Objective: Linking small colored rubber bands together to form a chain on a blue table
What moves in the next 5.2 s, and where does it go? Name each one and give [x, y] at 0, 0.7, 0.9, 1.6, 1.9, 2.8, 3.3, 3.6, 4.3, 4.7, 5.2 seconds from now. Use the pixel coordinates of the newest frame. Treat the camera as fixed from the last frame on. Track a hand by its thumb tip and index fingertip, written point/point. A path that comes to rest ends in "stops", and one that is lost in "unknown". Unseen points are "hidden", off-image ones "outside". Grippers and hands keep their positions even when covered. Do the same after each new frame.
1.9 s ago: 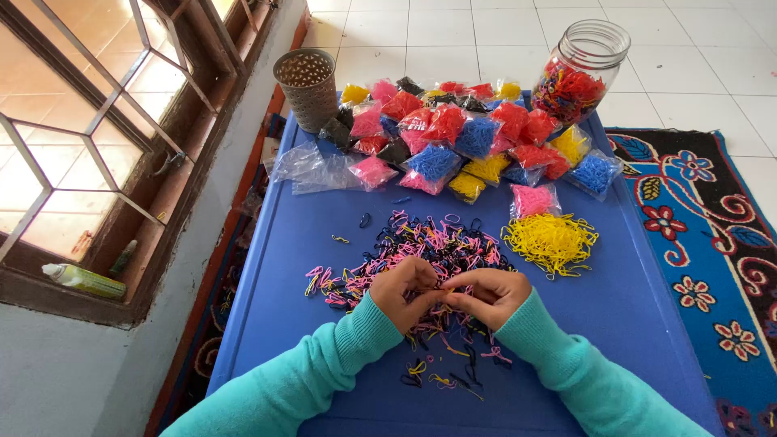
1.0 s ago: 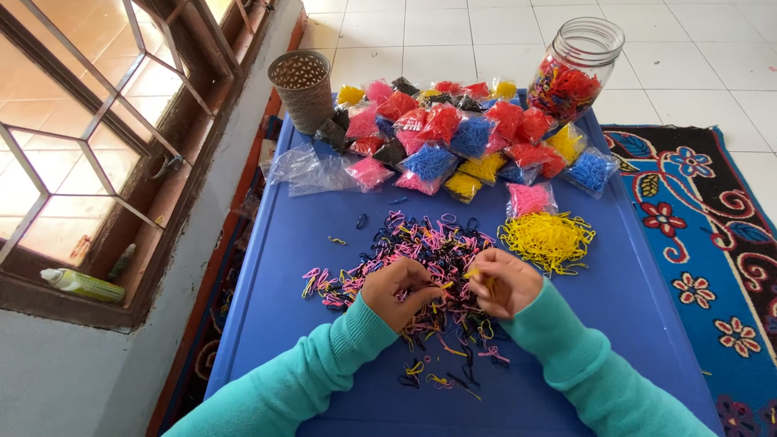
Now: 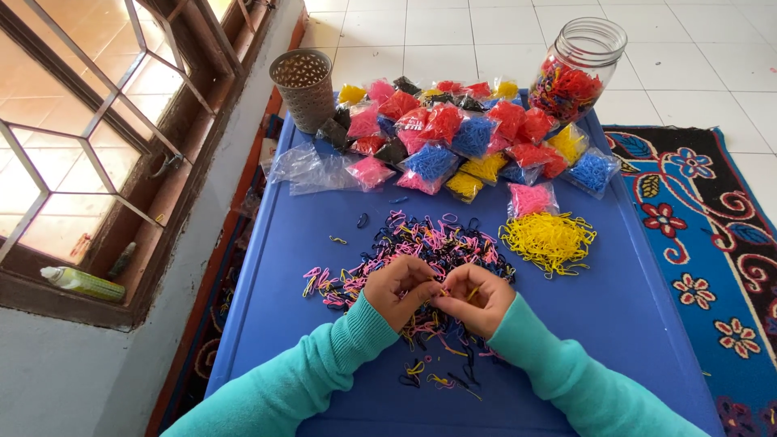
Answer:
small bunch of yellow rubber bands: [472, 294] [488, 279] [499, 270] hidden hidden [483, 288] hidden hidden hidden hidden [505, 276]
left hand: [438, 287]/[431, 278] [429, 291]/[440, 283] [442, 349]/[445, 321] [436, 298]/[436, 290] [443, 300]/[436, 277] [437, 289]/[432, 269] [432, 286]/[432, 264] [436, 287]/[441, 280] [441, 297]/[445, 298] [444, 293]/[441, 289] [423, 311]/[455, 313]
right hand: [437, 302]/[445, 293] [495, 272]/[476, 255] [510, 261]/[488, 258] [444, 299]/[446, 295] [462, 291]/[453, 282] [473, 271]/[472, 274] [465, 281]/[465, 272] [446, 293]/[442, 287] [493, 261]/[493, 267] [448, 292]/[444, 290] [507, 259]/[505, 264]

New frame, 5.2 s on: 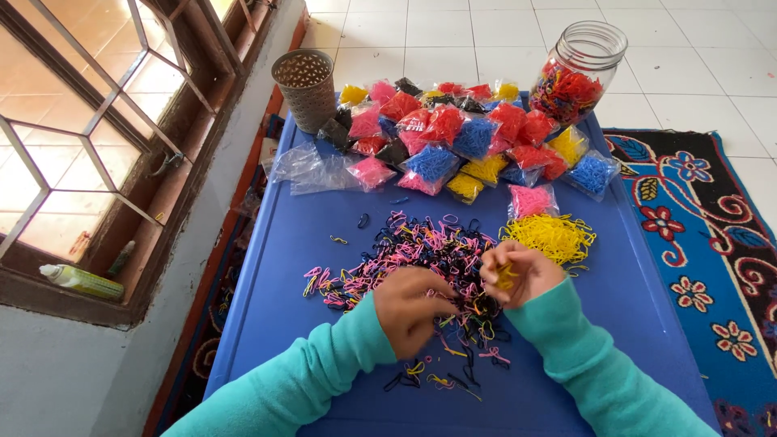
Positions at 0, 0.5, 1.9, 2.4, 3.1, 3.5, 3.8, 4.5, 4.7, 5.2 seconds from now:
small bunch of yellow rubber bands: [505, 277] hidden hidden [513, 271] hidden hidden hidden [492, 295] [483, 292] [485, 284]
left hand: [423, 311]/[455, 313] [469, 344]/[469, 327] [442, 286]/[443, 286] [439, 310]/[440, 303] [438, 309]/[436, 304] [430, 307]/[439, 301] [414, 325]/[444, 309] [438, 301]/[432, 300] [444, 302]/[437, 299] [433, 298]/[433, 298]
right hand: [507, 260]/[505, 265] [503, 254]/[510, 268] [443, 293]/[443, 284] [510, 247]/[510, 251] [457, 293]/[450, 289] [446, 302]/[439, 294] [456, 290]/[454, 287] [481, 283]/[469, 278] [446, 299]/[448, 288] [459, 279]/[464, 285]

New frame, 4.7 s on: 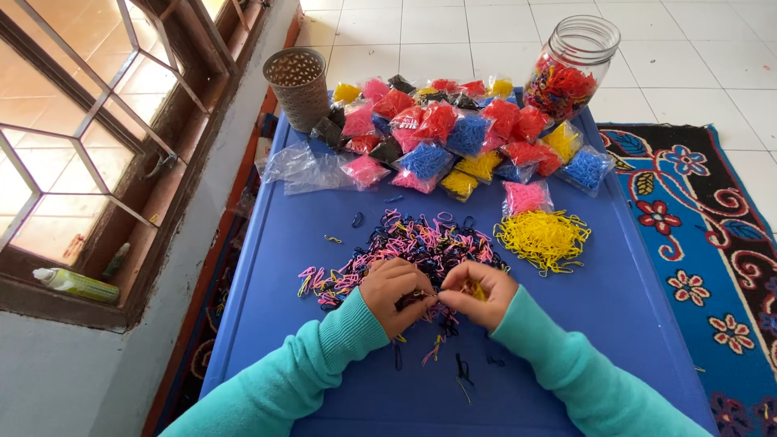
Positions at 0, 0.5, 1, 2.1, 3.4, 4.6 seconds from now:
small bunch of yellow rubber bands: [477, 290] [479, 282] [491, 280] hidden hidden [502, 283]
left hand: [438, 300]/[432, 297] [427, 297]/[427, 297] [443, 341]/[442, 336] [441, 296]/[433, 294] [438, 300]/[429, 300] [432, 303]/[448, 308]
right hand: [441, 297]/[443, 286] [453, 277]/[458, 283] [484, 257]/[489, 262] [435, 301]/[434, 294] [437, 307]/[438, 305] [480, 260]/[490, 275]

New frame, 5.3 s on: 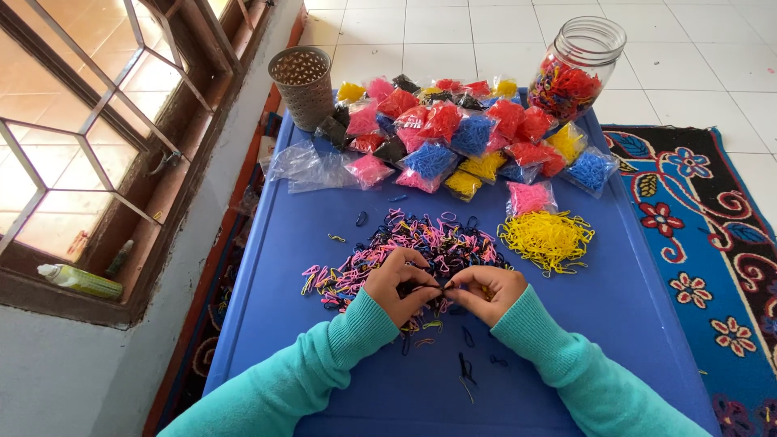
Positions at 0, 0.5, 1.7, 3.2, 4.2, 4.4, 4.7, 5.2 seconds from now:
small bunch of yellow rubber bands: [484, 290] [494, 288] [503, 289] hidden [496, 289] [496, 287] [482, 293] [483, 289]
left hand: [433, 289]/[424, 266] [432, 283]/[422, 263] [447, 310]/[434, 300] [428, 280]/[427, 279] [401, 279]/[426, 282] [425, 290]/[439, 284] [445, 303]/[452, 290] [441, 296]/[435, 294]
right hand: [447, 289]/[448, 288] [473, 295]/[454, 267] [481, 268]/[482, 272] [446, 307]/[445, 299] [479, 272]/[475, 262] [470, 270]/[472, 264] [449, 296]/[457, 291] [449, 292]/[455, 290]

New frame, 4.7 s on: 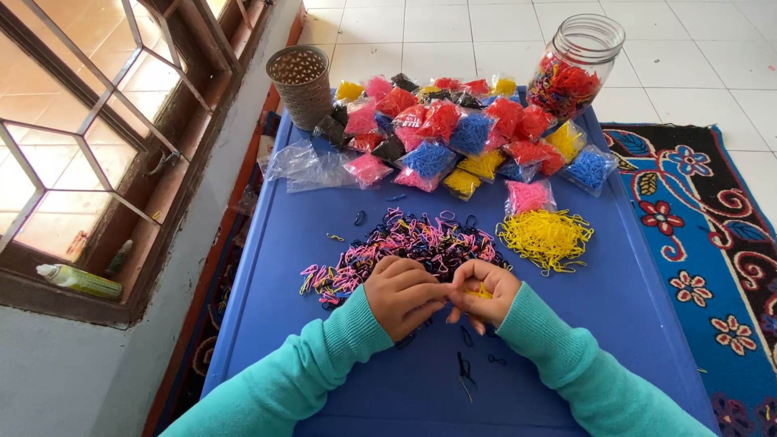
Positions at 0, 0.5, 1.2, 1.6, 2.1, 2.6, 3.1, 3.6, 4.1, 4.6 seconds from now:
small bunch of yellow rubber bands: [481, 293] [482, 289] [574, 219] hidden hidden hidden hidden hidden hidden hidden
left hand: [443, 303]/[450, 290] [439, 295]/[432, 294] [398, 273]/[417, 275] [403, 278]/[406, 303] [421, 299]/[426, 309] stops
right hand: [447, 296]/[456, 291] [448, 291]/[453, 289] [585, 181]/[569, 184] [582, 195]/[554, 177] [558, 235]/[556, 224] [571, 218]/[568, 214] [569, 228]/[569, 221] [570, 220]/[573, 222] [573, 211]/[576, 213] [577, 209]/[582, 200]

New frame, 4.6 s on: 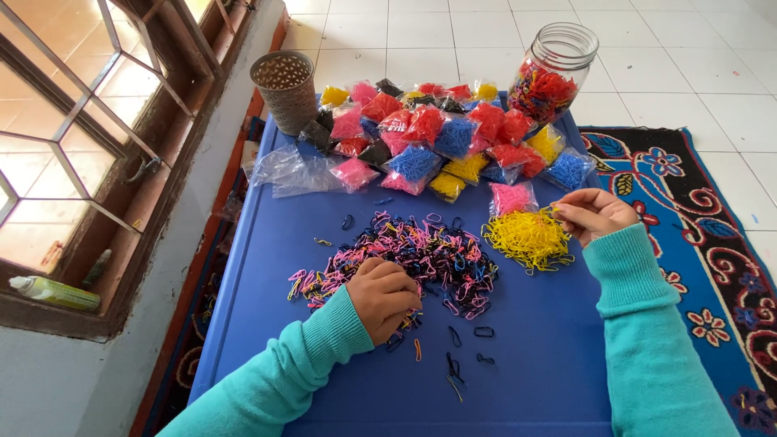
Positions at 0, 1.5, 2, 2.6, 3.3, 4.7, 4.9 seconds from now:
pile of mixed pink and dark rubber bands: [404, 269] [404, 269] [400, 278] [398, 279] [395, 292] [405, 288] [405, 288]
left hand: [411, 301]/[418, 309] [381, 276]/[410, 270] [398, 294]/[390, 235] [391, 260]/[379, 218] [381, 275]/[362, 231] [394, 293]/[406, 287] [381, 302]/[392, 293]
right hand: [559, 209]/[564, 200] [491, 255]/[482, 235] [414, 343]/[405, 278] [411, 309]/[408, 263] [394, 271]/[378, 257] [438, 275]/[433, 270] [441, 290]/[427, 291]

